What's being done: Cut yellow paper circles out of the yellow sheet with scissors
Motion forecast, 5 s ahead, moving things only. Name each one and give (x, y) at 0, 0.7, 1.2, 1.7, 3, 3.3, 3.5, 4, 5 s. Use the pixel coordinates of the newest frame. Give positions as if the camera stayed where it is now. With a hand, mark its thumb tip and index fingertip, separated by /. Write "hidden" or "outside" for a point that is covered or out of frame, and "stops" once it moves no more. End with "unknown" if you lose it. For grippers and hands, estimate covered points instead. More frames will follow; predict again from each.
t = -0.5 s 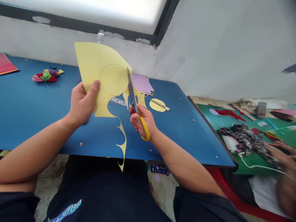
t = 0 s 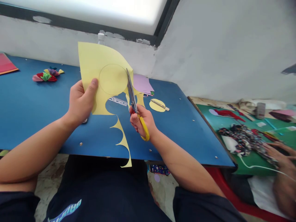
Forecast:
yellow paper sheet: (106, 74) (106, 72) (107, 71) (108, 71) (108, 70) stops
left hand: (97, 78)/(99, 84) (99, 80)/(100, 82) (99, 82)/(100, 84) (101, 82)/(102, 84) (101, 82)/(98, 89) (101, 81)/(98, 89) (101, 80)/(96, 90) (100, 81)/(91, 91) (93, 76)/(83, 88)

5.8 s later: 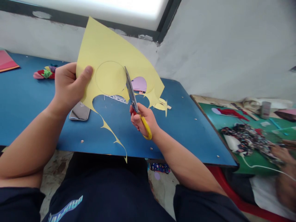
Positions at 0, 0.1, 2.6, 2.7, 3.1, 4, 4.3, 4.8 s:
yellow paper sheet: (113, 64) (113, 64) (108, 64) (108, 65) (107, 65) (103, 67) (103, 68) (105, 72)
left hand: (92, 71)/(82, 83) (91, 71)/(84, 82) (95, 78)/(85, 83) (95, 78)/(85, 83) (92, 78)/(83, 82) (94, 77)/(80, 81) (94, 79)/(81, 82) (95, 82)/(82, 85)

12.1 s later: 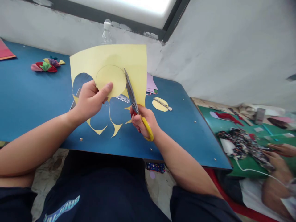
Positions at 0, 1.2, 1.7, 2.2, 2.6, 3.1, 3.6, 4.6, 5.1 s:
yellow paper sheet: (113, 69) (113, 68) (113, 68) (113, 71) (116, 73) (117, 74) (116, 72) (116, 73) (118, 74)
left hand: (118, 83)/(106, 96) (110, 74)/(102, 91) (110, 74)/(103, 92) (112, 83)/(103, 97) (121, 95)/(106, 104) (117, 90)/(106, 102) (116, 88)/(102, 101) (115, 86)/(99, 101) (114, 85)/(99, 99)

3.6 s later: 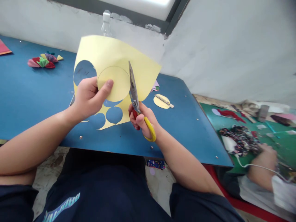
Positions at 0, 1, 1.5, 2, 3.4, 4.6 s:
yellow paper sheet: (116, 67) (115, 68) (118, 69) (117, 67) (118, 71) (122, 72)
left hand: (115, 84)/(101, 98) (115, 82)/(98, 98) (113, 81)/(98, 96) (110, 76)/(97, 96) (106, 74)/(93, 92) (108, 71)/(104, 87)

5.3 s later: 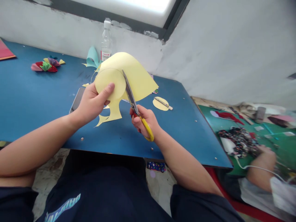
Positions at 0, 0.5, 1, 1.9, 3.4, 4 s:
left hand: (117, 83)/(111, 93) (120, 84)/(113, 92) (120, 87)/(114, 92) (114, 77)/(105, 94) (109, 72)/(102, 93) (122, 86)/(116, 95)

